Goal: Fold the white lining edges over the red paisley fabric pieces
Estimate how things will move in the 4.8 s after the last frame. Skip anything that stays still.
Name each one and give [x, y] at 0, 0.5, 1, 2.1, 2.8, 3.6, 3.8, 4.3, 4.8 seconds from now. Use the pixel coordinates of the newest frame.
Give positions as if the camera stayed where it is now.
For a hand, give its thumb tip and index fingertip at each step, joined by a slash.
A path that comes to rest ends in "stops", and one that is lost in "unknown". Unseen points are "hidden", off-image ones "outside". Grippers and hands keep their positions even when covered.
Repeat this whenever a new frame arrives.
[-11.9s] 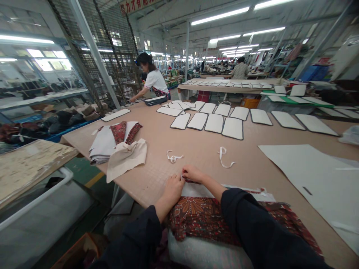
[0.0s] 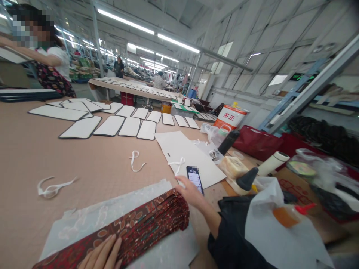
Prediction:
right hand: [179, 186]/[176, 179] [179, 193]/[176, 190] [201, 172]/[199, 170] [200, 182]/[193, 176] [200, 182]/[194, 177] [201, 184]/[195, 182] [206, 182]/[201, 175] stops

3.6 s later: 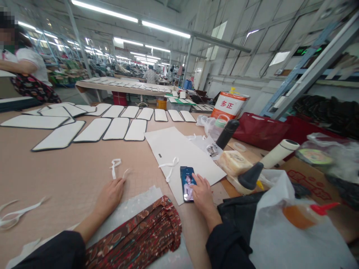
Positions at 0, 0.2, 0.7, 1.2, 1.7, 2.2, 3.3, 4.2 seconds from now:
right hand: [197, 189]/[189, 187] [202, 186]/[195, 178] [201, 186]/[195, 180] [203, 186]/[195, 181] [205, 205]/[196, 200] [204, 201]/[195, 197] [204, 197]/[196, 192] [196, 183]/[190, 178]

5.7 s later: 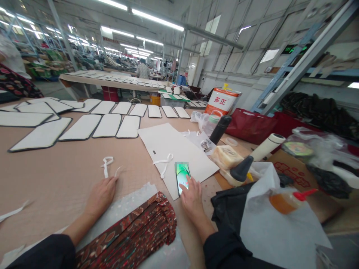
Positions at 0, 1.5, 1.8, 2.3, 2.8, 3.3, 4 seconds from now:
right hand: [185, 191]/[181, 184] [186, 183]/[184, 176] [186, 182]/[183, 175] [186, 181]/[183, 175] [191, 179]/[189, 173] [192, 179]/[189, 174] [191, 179]/[188, 182]

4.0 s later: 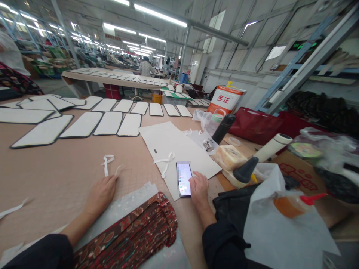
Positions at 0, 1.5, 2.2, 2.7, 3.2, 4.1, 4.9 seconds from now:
white fabric strip: [106, 165] [106, 165] [106, 165] [109, 165] [116, 189] [82, 216] [97, 219]
left hand: [116, 183]/[119, 179] [117, 183]/[118, 177] [117, 183]/[118, 178] [117, 184]/[119, 180] [110, 204]/[120, 179] unknown
right hand: [193, 179]/[190, 182] [190, 177]/[188, 171] [188, 178]/[187, 171] [195, 176]/[193, 171] [112, 200]/[113, 178] [115, 209]/[118, 206] [139, 198]/[142, 192]

